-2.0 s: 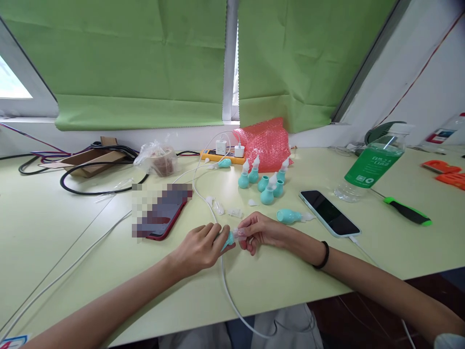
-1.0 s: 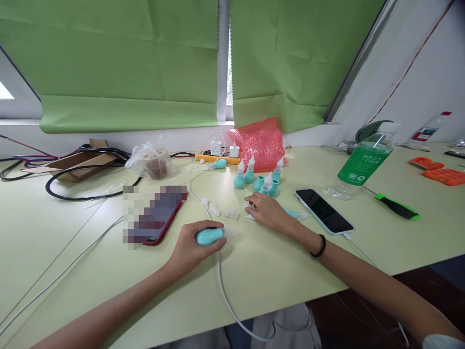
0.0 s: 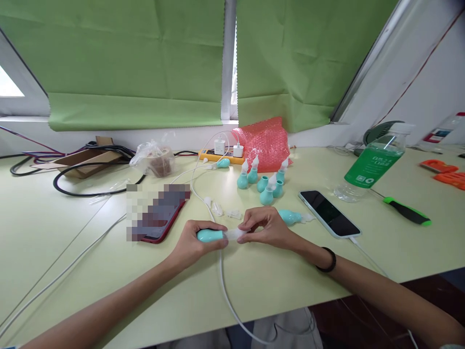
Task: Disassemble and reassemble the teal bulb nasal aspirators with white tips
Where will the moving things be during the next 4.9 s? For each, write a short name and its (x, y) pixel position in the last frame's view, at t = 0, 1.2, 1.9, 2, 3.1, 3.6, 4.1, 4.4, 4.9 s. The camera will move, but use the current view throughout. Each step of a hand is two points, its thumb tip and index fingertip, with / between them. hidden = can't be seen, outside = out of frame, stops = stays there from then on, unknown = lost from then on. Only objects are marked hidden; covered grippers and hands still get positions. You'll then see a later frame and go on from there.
teal aspirator bulb with clear collar: (211, 236) (243, 195) stops
white aspirator tip: (239, 234) (244, 178) stops
clear aspirator chamber: (235, 214) (235, 214) (232, 216) (233, 217) (240, 222) (233, 236) stops
left hand: (230, 243)/(227, 234) (210, 208)/(218, 197) (217, 203)/(225, 200) (218, 211)/(227, 208) (217, 232)/(223, 228) (226, 233)/(224, 229) (228, 233)/(226, 222) (227, 233)/(233, 231) (228, 236)/(236, 230)
right hand: (241, 243)/(242, 235) (245, 180)/(242, 171) (233, 217)/(232, 211) (233, 218)/(233, 213) (241, 227)/(243, 221) (238, 243)/(233, 237) (239, 239)/(233, 234) (239, 241)/(234, 237) (237, 242)/(233, 234)

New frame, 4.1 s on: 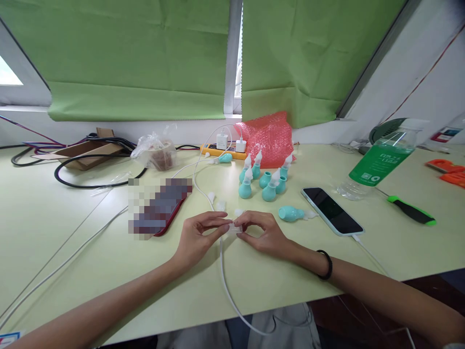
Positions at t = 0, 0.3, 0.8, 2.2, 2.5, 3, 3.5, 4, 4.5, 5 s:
clear aspirator chamber: (235, 229) (234, 231) (235, 231) (232, 232) (231, 234) (231, 234) (227, 228) (226, 228) (223, 226) (220, 231)
teal aspirator bulb: (280, 185) (280, 185) (280, 185) (280, 185) (280, 185) (280, 185) (280, 185) (280, 185) (280, 185) (290, 177)
left hand: (229, 227)/(228, 217) (229, 227)/(234, 225) (230, 230)/(238, 224) (231, 236)/(233, 227) (230, 238)/(235, 226) (231, 238)/(234, 227) (231, 232)/(228, 224) (232, 232)/(232, 224) (230, 229)/(233, 221) (225, 232)/(229, 227)
right hand: (241, 233)/(235, 229) (240, 236)/(235, 232) (239, 237)/(235, 229) (238, 239)/(236, 230) (237, 242)/(235, 233) (238, 240)/(235, 231) (240, 221)/(236, 208) (241, 218)/(239, 206) (290, 188)/(294, 177) (286, 181)/(293, 181)

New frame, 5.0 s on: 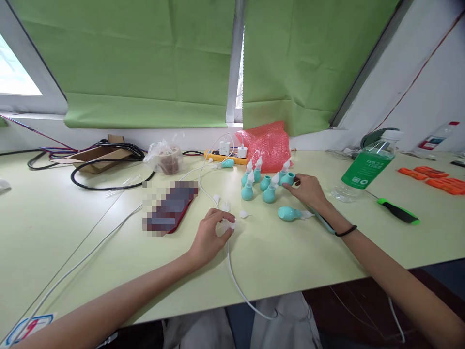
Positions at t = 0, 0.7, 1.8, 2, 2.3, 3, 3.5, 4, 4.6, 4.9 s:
clear aspirator chamber: (227, 227) (232, 217) (235, 228) (235, 229) (250, 201) (253, 205) (254, 204) (253, 205) (255, 201) (255, 201)
teal aspirator bulb: (288, 179) (250, 220) (252, 229) (252, 228) (261, 211) (267, 212) (266, 212) (265, 214) (271, 215) (270, 216)
white aspirator tip: (243, 214) (243, 214) (243, 214) (243, 214) (243, 214) (244, 214) (250, 191) (250, 195) (253, 191) (253, 190)
left hand: (231, 228)/(235, 224) (235, 220)/(236, 212) (243, 230)/(239, 225) (244, 234)/(241, 227) (222, 208)/(227, 200) (245, 216)/(244, 217) (252, 189)/(251, 192) (251, 193)/(249, 193) (255, 188)/(250, 191) (255, 188)/(249, 192)
right hand: (284, 184)/(290, 184) (249, 232)/(245, 219) (244, 236)/(243, 234) (242, 243)/(246, 239) (250, 209)/(249, 212) (253, 214)/(251, 207) (253, 212)/(251, 210) (253, 209)/(251, 214) (260, 200)/(253, 208) (259, 200)/(254, 209)

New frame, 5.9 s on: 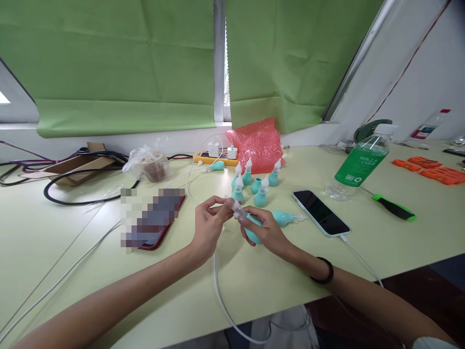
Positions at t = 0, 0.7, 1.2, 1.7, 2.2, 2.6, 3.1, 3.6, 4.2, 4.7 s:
clear aspirator chamber: (240, 213) (241, 212) (291, 168) (282, 179) stops
teal aspirator bulb: (252, 229) (254, 229) (285, 185) (280, 190) stops
white aspirator tip: (235, 206) (236, 204) (294, 154) (282, 171) (282, 176) stops
teal nasal aspirator with white tip: (216, 166) (216, 166) (216, 166) (219, 172) (222, 179) stops
teal aspirator bulb without tip: (256, 186) (256, 186) (256, 186) (256, 186) (256, 186) (256, 186) (256, 187) (250, 198) (242, 215) (244, 212)
left hand: (235, 201)/(230, 207) (237, 200)/(245, 205) (226, 174)/(225, 180) unknown
right hand: (239, 217)/(238, 221) (245, 211)/(241, 218) (288, 172)/(282, 171) (279, 180)/(280, 181) (276, 183)/(276, 182) (282, 180)/(293, 166) (259, 181)/(257, 175) unknown

